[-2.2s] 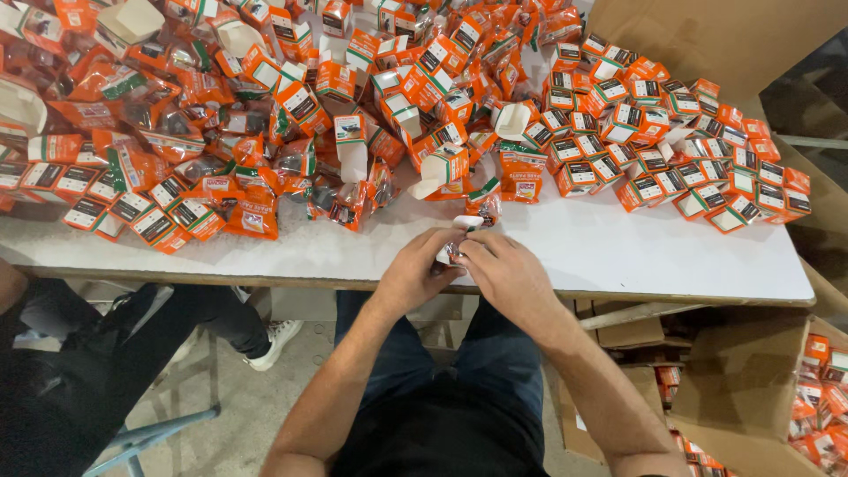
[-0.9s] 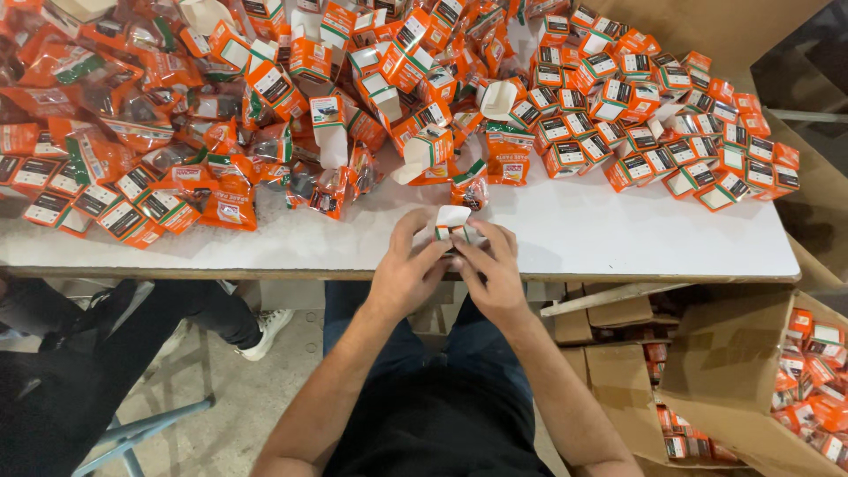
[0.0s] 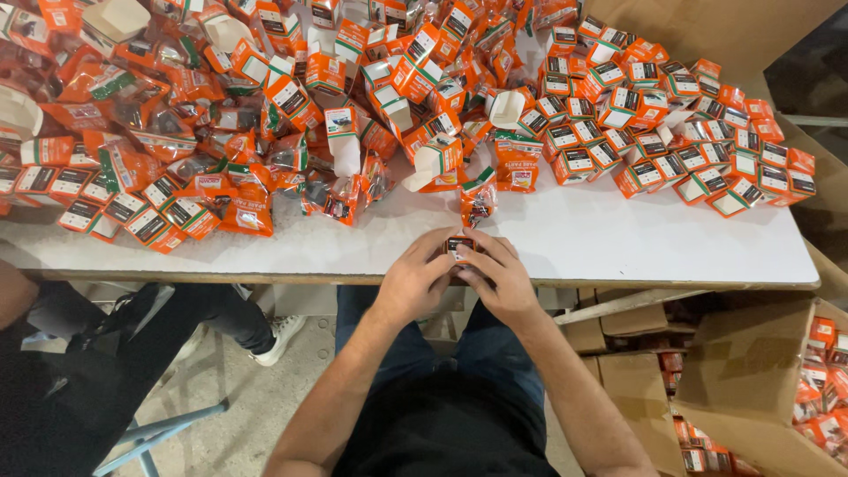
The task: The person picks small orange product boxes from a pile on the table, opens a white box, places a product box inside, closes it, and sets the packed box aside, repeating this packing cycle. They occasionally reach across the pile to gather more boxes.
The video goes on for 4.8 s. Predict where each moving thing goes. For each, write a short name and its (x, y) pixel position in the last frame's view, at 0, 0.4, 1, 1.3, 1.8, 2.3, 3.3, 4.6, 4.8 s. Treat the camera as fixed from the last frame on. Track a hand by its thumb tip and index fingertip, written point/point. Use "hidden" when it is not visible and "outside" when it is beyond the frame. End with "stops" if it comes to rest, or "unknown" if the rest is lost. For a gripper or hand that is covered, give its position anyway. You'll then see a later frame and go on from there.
small orange product box: (458, 248) (569, 187) (585, 191) stops
small orange product box: (342, 134) (342, 134) (341, 119) (424, 217) (460, 246) (458, 241) (462, 245) (462, 239) (461, 238)
orange plastic parts packet: (478, 199) (478, 199) (471, 254) (483, 260) (495, 252) (497, 238) (468, 243) stops
left hand: (449, 273)/(454, 257) (442, 261)/(440, 236) (323, 132)/(334, 105) (429, 238)/(419, 205) (451, 257)/(443, 253) (458, 266)/(452, 225) (460, 269)/(457, 220) (453, 269)/(460, 239) (450, 269)/(457, 242)
right hand: (464, 271)/(461, 249) (528, 216)/(540, 190) (451, 258)/(460, 246) (485, 236)/(475, 222) (482, 248)/(490, 228) (484, 247)/(501, 218) (480, 233)/(479, 225) (476, 260)/(485, 227) (468, 263)/(472, 231)

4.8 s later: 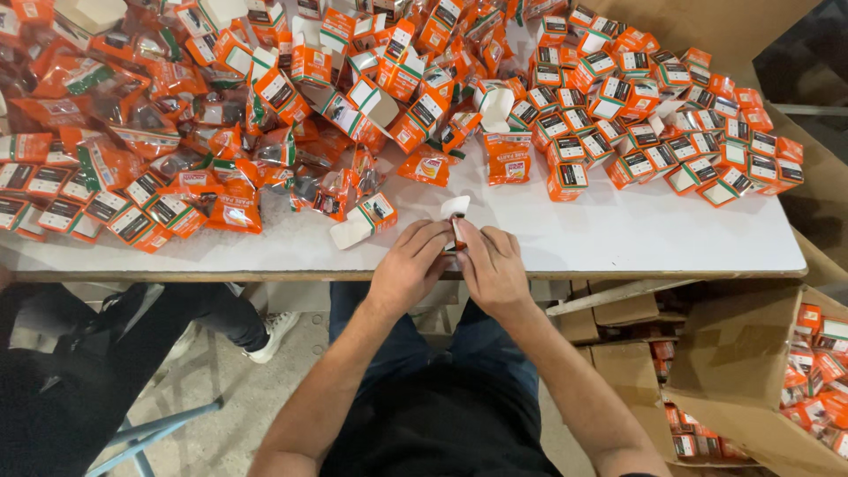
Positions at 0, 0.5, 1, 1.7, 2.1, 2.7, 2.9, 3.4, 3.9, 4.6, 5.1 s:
small orange product box: (454, 231) (451, 240) (451, 243) (453, 240) (547, 166) stops
small orange product box: (366, 220) (366, 220) (366, 220) (366, 220) (367, 219) (407, 225) (430, 231) (444, 230) (443, 230) (448, 236) (454, 230)
orange plastic parts packet: (425, 166) (425, 166) (425, 166) (425, 166) (414, 163) (490, 218) (485, 224) hidden hidden hidden (507, 243)
left hand: (444, 263)/(450, 235) (443, 259)/(434, 237) (444, 264)/(444, 234) (435, 266)/(441, 254) (358, 248)/(344, 224) (381, 252)/(401, 227) (414, 259)/(428, 244) (431, 254)/(446, 238) (428, 253)/(446, 239) (447, 266)/(440, 239) (454, 255)/(459, 212)
right hand: (462, 256)/(465, 224) (467, 248)/(456, 226) (454, 253)/(455, 234) (462, 262)/(458, 242) (419, 188)/(410, 163) (485, 232)/(492, 216) (489, 238)/(484, 217) (483, 242)/(480, 224) (490, 235)/(485, 238) (465, 219)/(467, 204) (489, 248)/(507, 222)

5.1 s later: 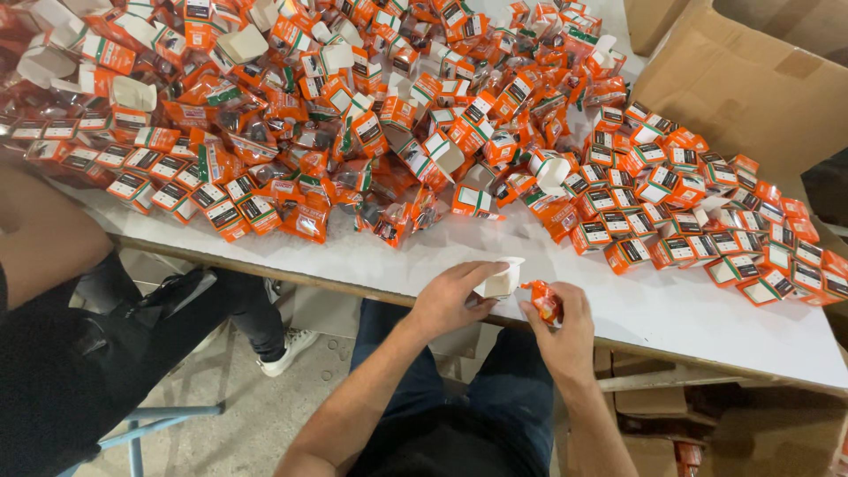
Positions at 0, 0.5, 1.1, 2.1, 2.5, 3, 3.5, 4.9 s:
small orange product box: (497, 280) (497, 286) (493, 285) (493, 279) (492, 289) (489, 290) (493, 287) (575, 253)
small orange product box: (368, 135) (368, 135) (368, 135) (368, 135) (368, 135) (368, 135) (368, 135) (445, 224)
orange plastic parts packet: (543, 302) (494, 290) (490, 287) hidden hidden hidden hidden hidden
left hand: (491, 303)/(504, 264) (489, 308)/(499, 269) (484, 310)/(488, 272) (481, 303)/(489, 282) (478, 306)/(471, 278) (480, 305)/(480, 290) (476, 303)/(476, 284) (457, 240)/(458, 227)
right hand: (525, 304)/(546, 283) (505, 302)/(503, 274) (497, 297)/(505, 281) (497, 286)/(503, 271) (492, 305)/(493, 281) (491, 306)/(490, 287) (499, 305)/(500, 282) (499, 278)/(487, 266)

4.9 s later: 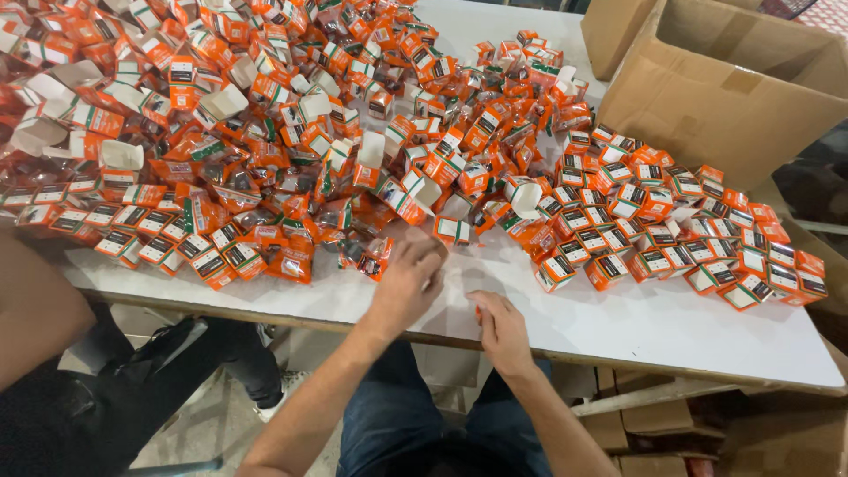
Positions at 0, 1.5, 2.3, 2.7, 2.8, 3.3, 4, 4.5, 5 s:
small orange product box: (424, 256) (467, 304) (467, 298) (462, 302) (463, 301) (466, 296) (473, 293) (471, 296) (469, 300)
orange plastic parts packet: (478, 314) (500, 311) (518, 324) (465, 307) (464, 307) (465, 304) (472, 296) (475, 302) hidden
left hand: (439, 270)/(438, 257) (449, 309)/(447, 301) (467, 322)/(466, 280) (466, 323)/(464, 280) (468, 324)/(466, 284) (467, 321)/(462, 293) stops
right hand: (484, 304)/(471, 293) (485, 302)/(493, 285) (498, 329)/(521, 298) (471, 319)/(466, 293) (470, 316)/(467, 295) (468, 309)/(473, 293) (480, 308)/(481, 286) (486, 301)/(486, 284) (479, 305)/(474, 294)

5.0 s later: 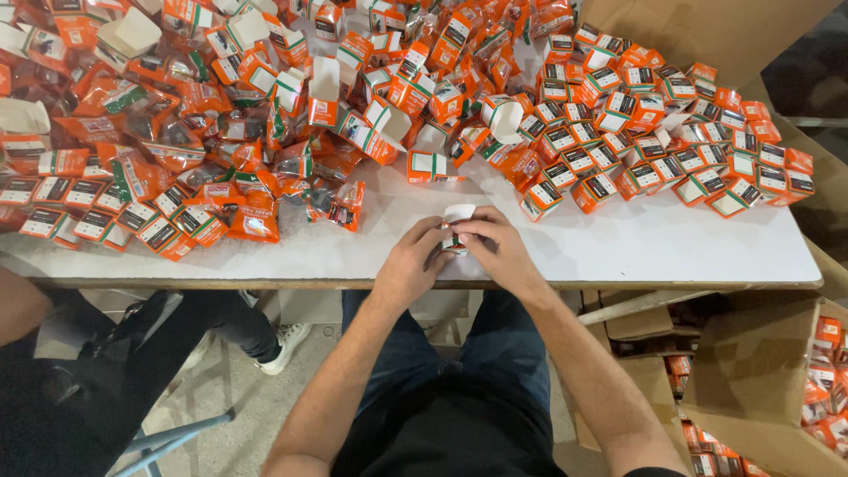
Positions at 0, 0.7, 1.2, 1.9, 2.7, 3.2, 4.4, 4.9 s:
small orange product box: (454, 235) (455, 244) (452, 249) (514, 206) stops
small orange product box: (428, 160) (428, 160) (428, 160) (428, 160) (431, 162) (434, 222) (457, 237) (448, 239)
orange plastic parts packet: (346, 205) (346, 205) (346, 205) (344, 203) (410, 273) (477, 264) (484, 245) (450, 245)
left hand: (451, 256)/(448, 233) (448, 264)/(436, 240) (442, 268)/(444, 260) (374, 224)/(362, 197) (413, 192)/(421, 156) (445, 243)/(426, 209) (456, 265)/(453, 221) (460, 266)/(453, 214)
right hand: (465, 239)/(459, 228) (457, 258)/(456, 234) (462, 270)/(457, 244) (507, 223)/(514, 196) (405, 283)/(392, 259) (464, 250)/(457, 233) (475, 254)/(491, 225) (470, 257)/(462, 237)

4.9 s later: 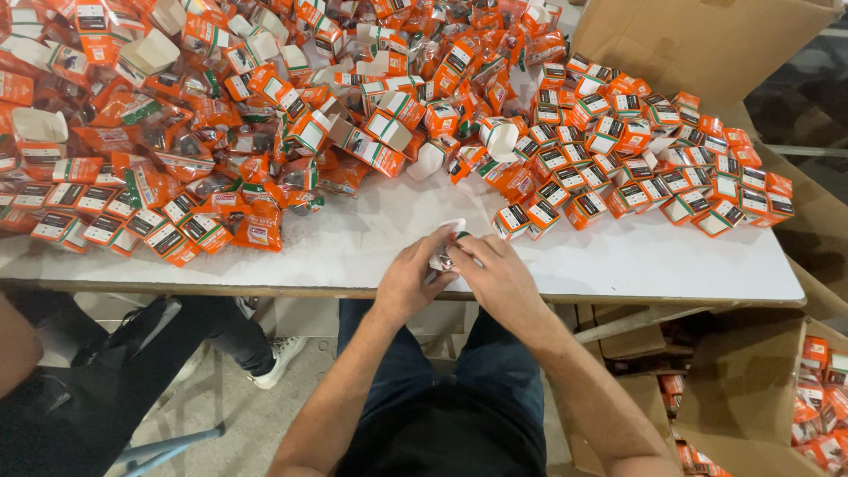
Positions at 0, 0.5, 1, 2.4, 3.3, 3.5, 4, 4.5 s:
small orange product box: (445, 252) (454, 251) (456, 250) (454, 257) (517, 212) (511, 219) stops
small orange product box: (501, 138) (501, 138) (501, 138) (501, 138) (503, 132) (499, 118) (423, 240) (407, 239)
orange plastic parts packet: (511, 179) (511, 179) (511, 179) (511, 179) (511, 179) (511, 179) (498, 161) (457, 252)
left hand: (456, 278)/(450, 228) (451, 277)/(443, 244) (447, 277)/(450, 255) (442, 284)/(448, 266) (501, 158)/(505, 145) (503, 143)/(502, 131) (443, 263)/(419, 241) (422, 267)/(403, 248)
right hand: (466, 270)/(458, 250) (457, 263)/(459, 245) (465, 270)/(466, 240) (458, 285)/(456, 266) (495, 225)/(501, 213) (506, 204)/(515, 180) (501, 177)/(492, 153) (446, 269)/(452, 226)

